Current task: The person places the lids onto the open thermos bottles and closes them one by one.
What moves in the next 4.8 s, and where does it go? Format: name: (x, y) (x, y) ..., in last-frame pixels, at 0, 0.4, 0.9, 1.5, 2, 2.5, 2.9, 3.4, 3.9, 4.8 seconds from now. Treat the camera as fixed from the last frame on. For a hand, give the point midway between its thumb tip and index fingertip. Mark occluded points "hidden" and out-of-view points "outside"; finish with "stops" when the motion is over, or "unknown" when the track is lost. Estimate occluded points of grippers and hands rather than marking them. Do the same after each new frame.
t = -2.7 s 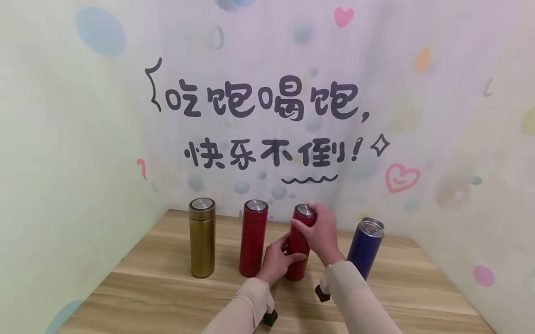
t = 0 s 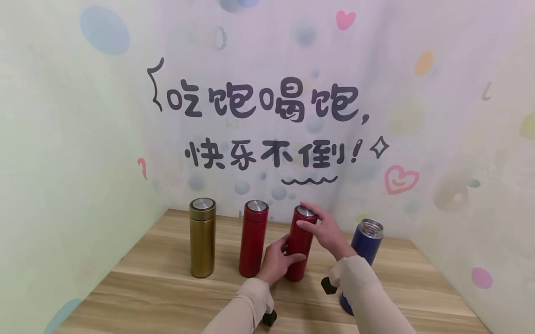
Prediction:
left hand: (298, 241) (298, 241) (299, 241) (298, 241) (298, 241) (294, 240) (292, 239) (310, 247) (330, 251) (354, 258)
right hand: (298, 211) (297, 211) (298, 211) (297, 210) (299, 209) (307, 216) (320, 240) (336, 261) (346, 282) (346, 297)

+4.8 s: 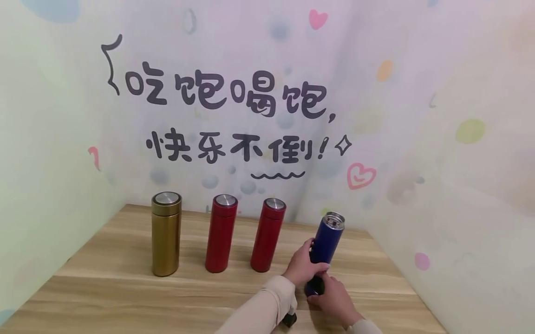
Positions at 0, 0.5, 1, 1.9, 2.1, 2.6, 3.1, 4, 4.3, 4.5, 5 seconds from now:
blue thermos lid: (314, 288) (317, 288) (327, 293) (330, 288) (330, 282) (338, 256) (340, 240) (331, 219) (326, 219) (325, 219) (323, 223)
blue thermos bottle: (325, 244) (325, 244) (322, 247) (313, 253) stops
left hand: (319, 249) (318, 247) (316, 250) (306, 252) (309, 251) (310, 253) stops
right hand: (310, 285) (312, 288) (321, 293) (324, 285) (324, 279) (334, 251) (339, 235) (328, 215) (322, 215) (321, 214) (319, 219)

